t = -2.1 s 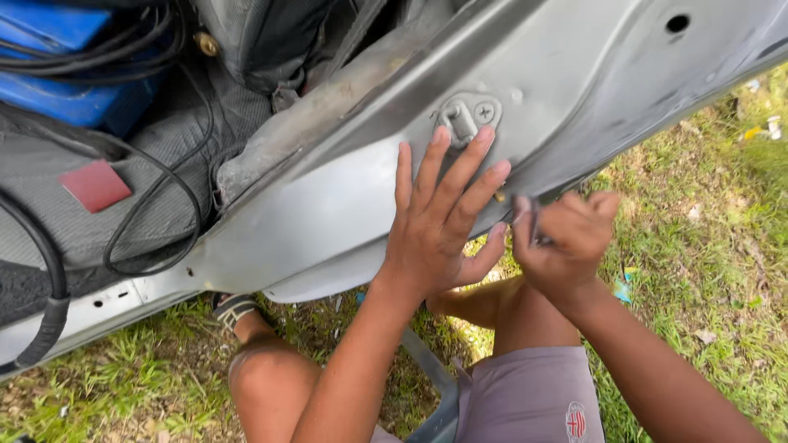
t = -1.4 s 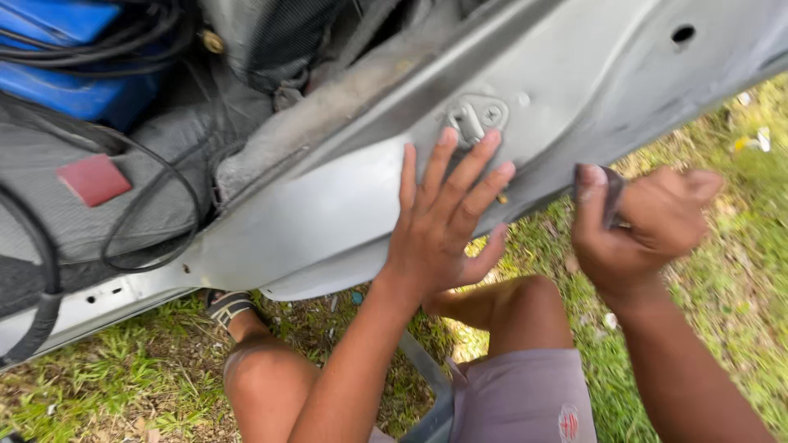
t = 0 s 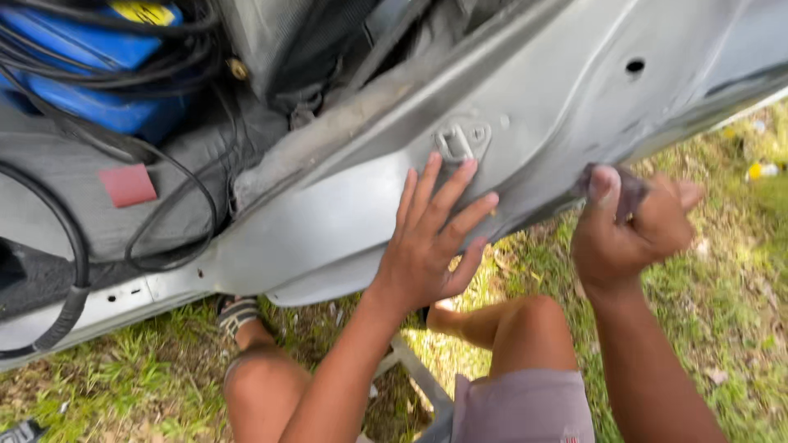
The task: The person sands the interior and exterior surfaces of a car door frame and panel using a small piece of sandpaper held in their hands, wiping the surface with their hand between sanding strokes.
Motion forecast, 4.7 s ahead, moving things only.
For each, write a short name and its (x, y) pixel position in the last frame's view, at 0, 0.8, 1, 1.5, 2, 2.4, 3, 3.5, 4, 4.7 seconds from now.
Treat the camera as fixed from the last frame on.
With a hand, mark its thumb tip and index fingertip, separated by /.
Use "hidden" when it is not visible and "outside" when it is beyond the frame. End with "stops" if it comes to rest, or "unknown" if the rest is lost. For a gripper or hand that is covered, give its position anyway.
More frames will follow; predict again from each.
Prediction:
small folded dusty purple sandpaper: (621, 191) (560, 216) (514, 227) (521, 321) (551, 397) (461, 357) (460, 314) (509, 303) (539, 237) (523, 235)
left hand: (480, 236)/(493, 201) (475, 230)/(488, 200) (475, 229)/(486, 198) (511, 322)/(515, 290) (540, 419)/(550, 417) (462, 385)/(456, 368) (456, 336)/(456, 324) (507, 306)/(508, 299) (460, 273)/(464, 249) (450, 288)/(458, 266)
right hand: (609, 171)/(601, 212) (531, 204)/(582, 235) (495, 211)/(527, 245) (503, 326)/(500, 317) (539, 394)/(531, 371) (447, 357)/(443, 365) (446, 315)/(441, 321) (498, 292)/(490, 296) (523, 231)/(534, 238) (506, 226)/(519, 240)

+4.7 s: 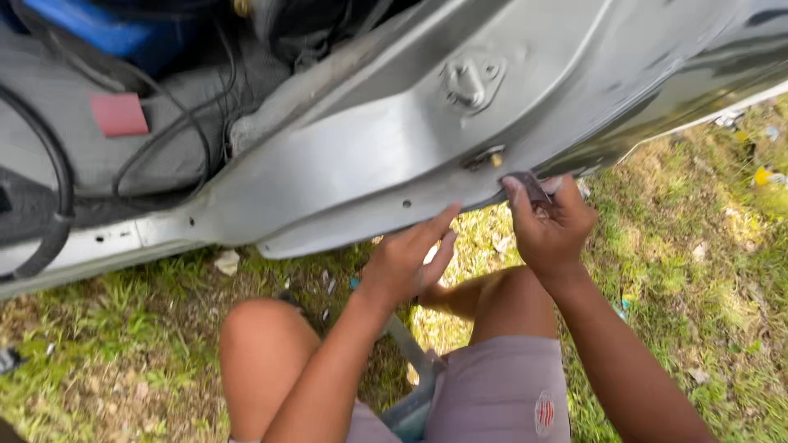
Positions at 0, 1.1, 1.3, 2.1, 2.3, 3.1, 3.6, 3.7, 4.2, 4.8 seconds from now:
small folded dusty purple sandpaper: (531, 188) (531, 177) (536, 188) (516, 190) (475, 209) (502, 203) (503, 212) (493, 209) (503, 201) (490, 213)
left hand: (449, 237)/(460, 213) (445, 228)/(459, 200) (446, 231)/(459, 203) (446, 237)/(440, 192) (440, 236)/(432, 192) (431, 250)/(424, 192) (432, 244)/(427, 190) (429, 242)/(428, 192) (428, 243)/(424, 191) (433, 246)/(432, 195)
right hand: (514, 177)/(526, 193) (513, 166)/(532, 185) (511, 181)/(531, 207) (493, 176)/(500, 207) (468, 192)/(471, 217) (488, 190)/(480, 206) (488, 196)/(489, 214) (468, 195)/(479, 214) (477, 183)/(479, 202) (473, 199)/(485, 229)

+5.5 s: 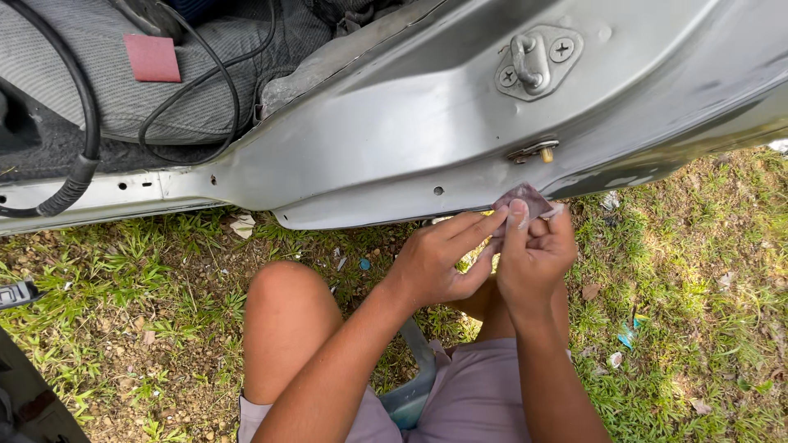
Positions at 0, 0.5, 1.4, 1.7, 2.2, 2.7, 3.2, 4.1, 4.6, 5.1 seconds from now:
small folded dusty purple sandpaper: (526, 202) (524, 205) (505, 217) (488, 226) (488, 231) (426, 203) (446, 200) (489, 203) (453, 218) (443, 220)
left hand: (486, 247)/(512, 211) (465, 238)/(487, 208) (453, 247)/(473, 208) (458, 242)/(468, 219) (469, 249)/(483, 244) (423, 232)/(430, 217) (431, 225)/(454, 216) (473, 229)/(499, 219) (438, 243)/(463, 228) (426, 238)/(453, 232)
right hand: (519, 204)/(519, 209) (509, 205)/(511, 208) (499, 204)/(503, 231) (478, 207)/(483, 248) (544, 230)/(479, 217) (564, 201)/(493, 202) (511, 200)/(457, 228) (540, 187)/(512, 150) (536, 190)/(517, 149) (545, 190)/(520, 146)

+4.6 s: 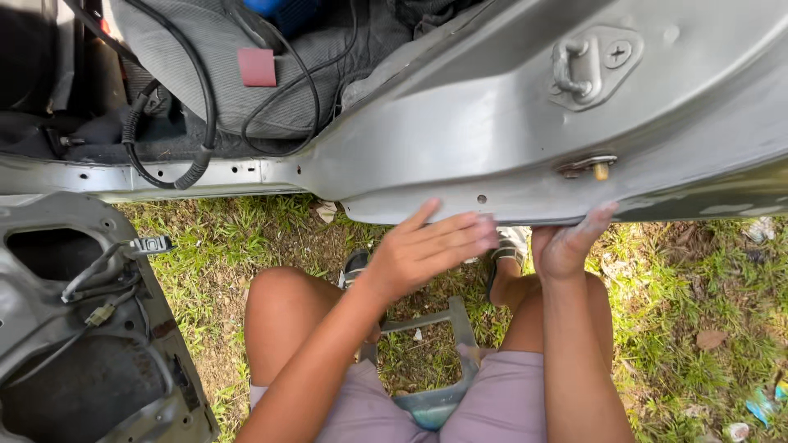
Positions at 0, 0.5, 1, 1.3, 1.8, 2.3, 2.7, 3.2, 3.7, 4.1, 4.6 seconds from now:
small folded dusty purple sandpaper: (486, 231) (479, 233) (480, 231) (540, 212) (462, 227) (456, 231) (488, 231) (470, 235) (456, 232) (432, 217) (423, 230)
left hand: (468, 255)/(494, 244) (459, 248)/(485, 246) (454, 246)/(484, 242) (517, 239)/(551, 231) (446, 250)/(468, 236) (441, 252)/(467, 242) (477, 250)/(499, 242) (465, 259)/(481, 249) (456, 245)/(467, 244) (430, 230)/(441, 213) (444, 241)/(431, 226)
right hand: (605, 210)/(591, 162) (614, 212)/(593, 158) (617, 210)/(595, 158) (643, 217)/(621, 154) (628, 224)/(590, 136) (626, 228)/(589, 146) (634, 217)/(594, 149) (630, 216)/(603, 157) (650, 222)/(611, 148) (625, 241)/(576, 154) (564, 254)/(529, 158)

